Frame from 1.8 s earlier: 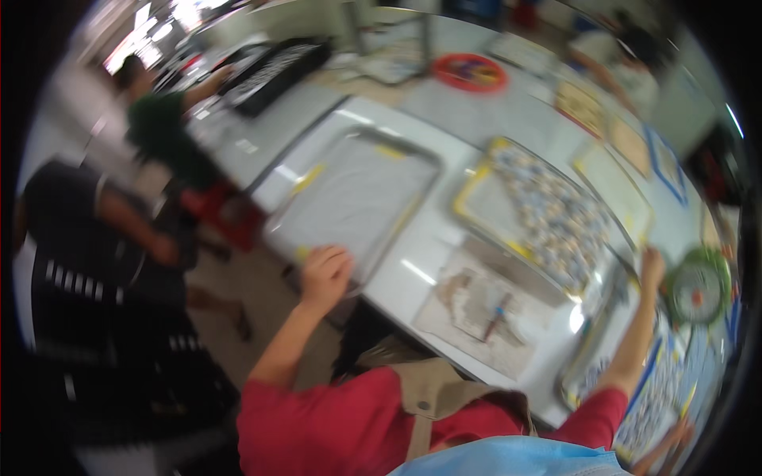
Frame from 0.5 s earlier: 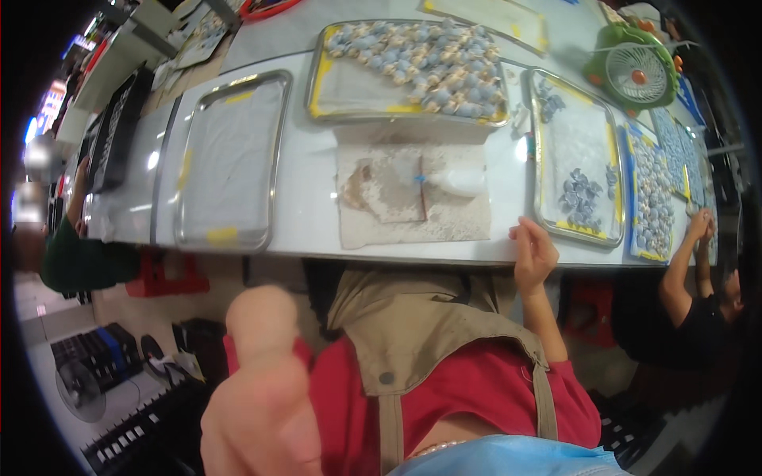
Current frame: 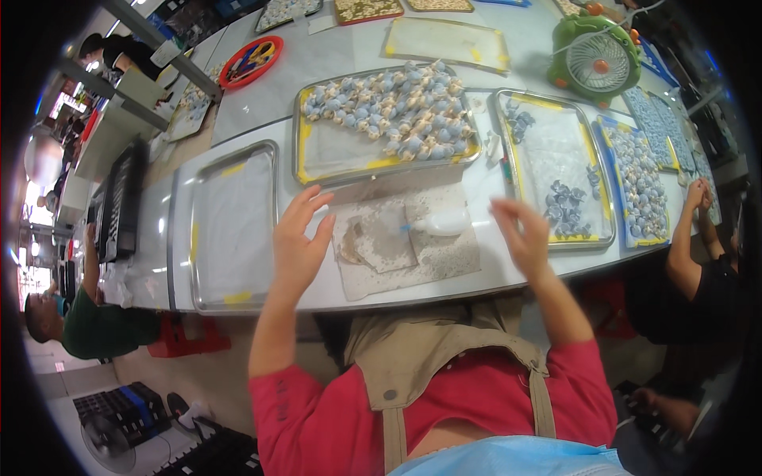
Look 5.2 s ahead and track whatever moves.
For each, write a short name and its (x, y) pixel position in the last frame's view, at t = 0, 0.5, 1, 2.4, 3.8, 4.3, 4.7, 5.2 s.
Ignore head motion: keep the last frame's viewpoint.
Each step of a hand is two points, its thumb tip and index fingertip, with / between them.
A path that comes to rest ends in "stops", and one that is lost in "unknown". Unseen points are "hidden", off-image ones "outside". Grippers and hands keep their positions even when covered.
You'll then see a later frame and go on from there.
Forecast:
white glue bottle with blue nozzle: (442, 224) (442, 224) (442, 224) (447, 226) (470, 228) (491, 255) (495, 278) (485, 294)
stained cardboard mat: (402, 238) (402, 238) (402, 238) (403, 238) (419, 235) stops
small blue and cream figurine: hidden hidden hidden hidden (407, 274) (425, 281) (424, 289) (422, 294)
left hand: (328, 215)/(327, 194) (334, 183)/(312, 158) (335, 191)/(313, 161) (335, 217)/(330, 198) (396, 265)/(408, 257) (427, 290)/(425, 267) (430, 302)/(424, 275) (431, 307)/(423, 280)
right hand: (498, 211)/(497, 198) (403, 118)/(417, 90) (357, 120)/(364, 107) (455, 234)/(453, 209) (471, 240)/(477, 218) (490, 262)/(497, 246) (491, 285)/(506, 264) (471, 304)/(495, 278)

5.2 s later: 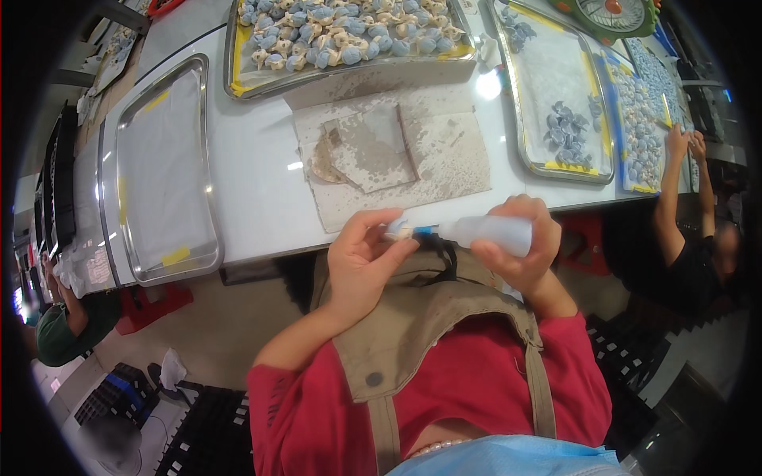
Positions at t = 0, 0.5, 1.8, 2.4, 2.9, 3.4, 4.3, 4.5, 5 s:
white glue bottle with blue nozzle: (491, 234) (484, 241) (494, 232) (488, 228) (488, 226) (459, 150) (449, 139) stops
small blue and cream figurine: (399, 230) (400, 231) (401, 230) (403, 228) (400, 223) (392, 216) (409, 216) (408, 214) (397, 212)
small blue plastic piece: hidden hidden hidden hidden hidden hidden (570, 95) (552, 94) (502, 161)
left hand: (411, 246)/(399, 211) (412, 247)/(401, 217) (409, 245)/(400, 214) (408, 241)/(400, 212) (402, 234)/(396, 207) (392, 228)/(386, 198) (412, 228)/(408, 198) (411, 227)/(407, 197) (402, 223)/(397, 195)
right hand: (469, 245)/(499, 212) (461, 249)/(491, 219) (470, 240)/(499, 214) (466, 235)/(495, 210) (466, 232)/(494, 207) (469, 140)/(470, 139) (572, 92)/(570, 88) (557, 93)/(555, 89) (508, 167)/(502, 155)

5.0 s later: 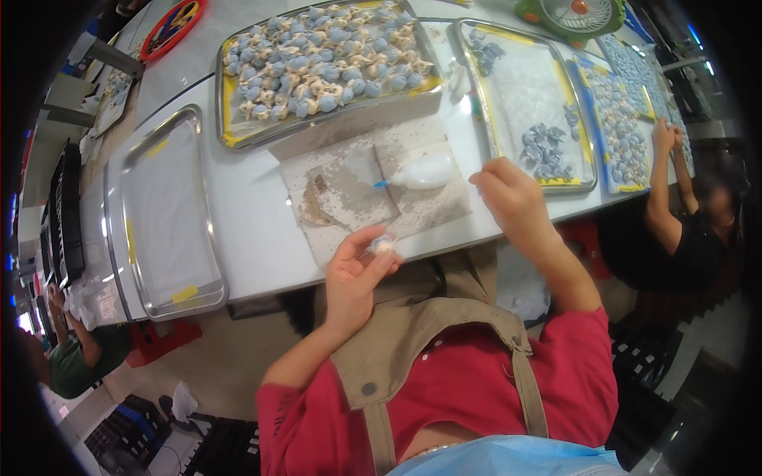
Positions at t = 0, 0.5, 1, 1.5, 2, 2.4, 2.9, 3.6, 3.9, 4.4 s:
small blue and cream figurine: (383, 245) (394, 247) (404, 248) (411, 250) (411, 252) (412, 253) (418, 261) (416, 278) (413, 269) (414, 269)
small blue plastic piece: (479, 187) (470, 193) (474, 202) (418, 249) (413, 251) (412, 252) (417, 264) (415, 281) (412, 270) (412, 271)
left hand: (388, 255)/(382, 230) (398, 257)/(393, 231) (404, 259)/(401, 233) (417, 268)/(411, 232) (409, 265)/(410, 231) (415, 266)/(410, 233) (416, 275)/(417, 244) (417, 290)/(422, 268) (414, 290)/(412, 253) (414, 283)/(414, 257)
right hand: (485, 191)/(478, 181) (484, 200)/(480, 187) (480, 207)/(479, 191) (431, 254)/(430, 243) (429, 265)/(430, 255) (428, 263)/(429, 254) (426, 267)/(421, 226) (425, 285)/(403, 254) (428, 279)/(401, 239) (424, 276)/(403, 248)

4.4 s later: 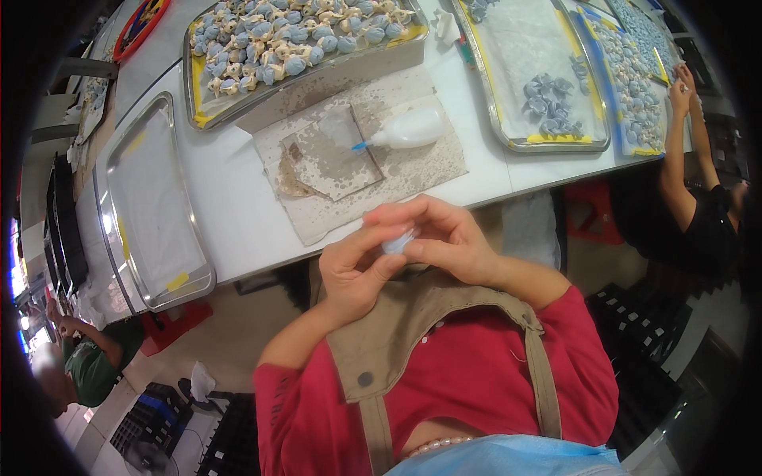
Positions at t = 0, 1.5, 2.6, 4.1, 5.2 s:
white glue bottle with blue nozzle: (408, 131) (410, 131) (463, 225) (452, 218) (403, 155)
small blue and cream figurine: (396, 243) (165, 219) stops
small blue and cream figurine: hidden (195, 123) (370, 225) (372, 225) (382, 221)
left hand: (400, 257)/(399, 228) (205, 126)/(203, 110) (387, 238)/(372, 209) (380, 236)/(371, 210) (391, 233)/(380, 204)
right hand: (409, 250)/(385, 218) (430, 134)/(435, 106) (450, 233)/(471, 202) (435, 225)/(460, 202) (544, 90)/(536, 78)

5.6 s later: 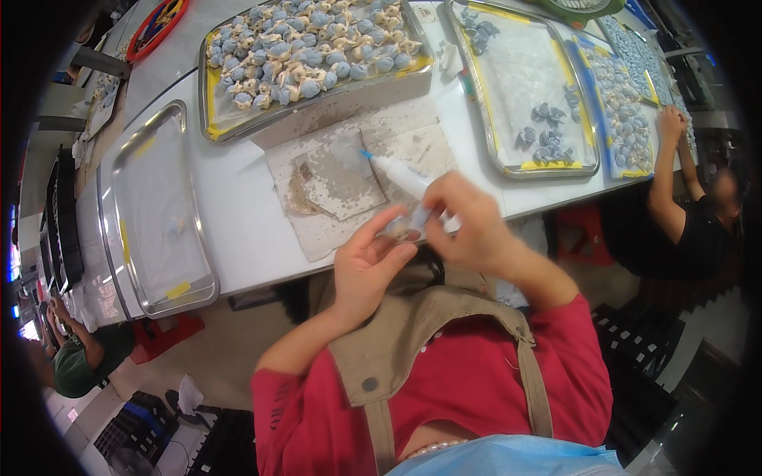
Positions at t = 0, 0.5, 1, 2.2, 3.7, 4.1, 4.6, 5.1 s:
small blue and cream figurine: (394, 228) (387, 228) (390, 228) (391, 243) (397, 257) (270, 247) (216, 236) (175, 226)
small blue plastic piece: (419, 217) (528, 117) (505, 124) (394, 242) (398, 258) hidden hidden hidden
left hand: (408, 248)/(399, 207) (398, 246)/(391, 209) (402, 247)/(393, 208) (398, 256)/(391, 227) (399, 271)/(399, 246) (278, 243)/(271, 219) (222, 123)/(216, 116) (230, 130)/(220, 115)
right hand: (439, 207)/(436, 196) (531, 120)/(525, 107) (508, 132)/(512, 120) (418, 248)/(412, 233) (408, 261)/(382, 231) (385, 245)/(365, 218) (438, 182)/(439, 163) (416, 198)/(423, 165)

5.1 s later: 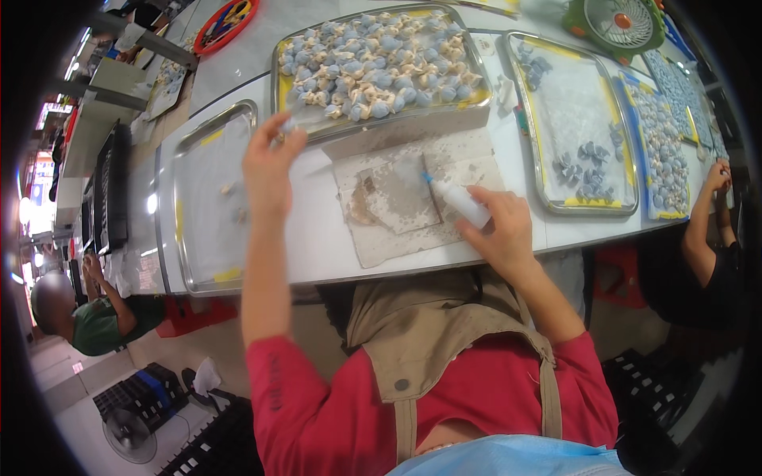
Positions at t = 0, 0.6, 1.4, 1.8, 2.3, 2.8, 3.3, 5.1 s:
white glue bottle with blue nozzle: (463, 202) (509, 253) (492, 273) (499, 271) (493, 269) (470, 196) stops
small blue and cream figurine: (286, 129) (427, 256) (425, 265) (425, 263) (425, 262) (420, 261) (434, 258) (436, 264)
small blue plastic piece: hidden hidden hidden hidden hidden hidden (572, 161) (440, 261)
left hand: (304, 138)/(295, 122) (426, 266)/(427, 241) (436, 280)/(429, 250) (431, 275)/(423, 251) (431, 275)/(422, 252) (425, 271)/(416, 246) (436, 270)/(432, 245) (439, 277)/(438, 247)
right hand: (467, 223)/(476, 193) (500, 260)/(519, 233) (477, 280)/(502, 257) (485, 276)/(508, 254) (482, 273)/(505, 253) (486, 187)/(488, 183) (564, 160)/(570, 146) (456, 273)/(460, 267)

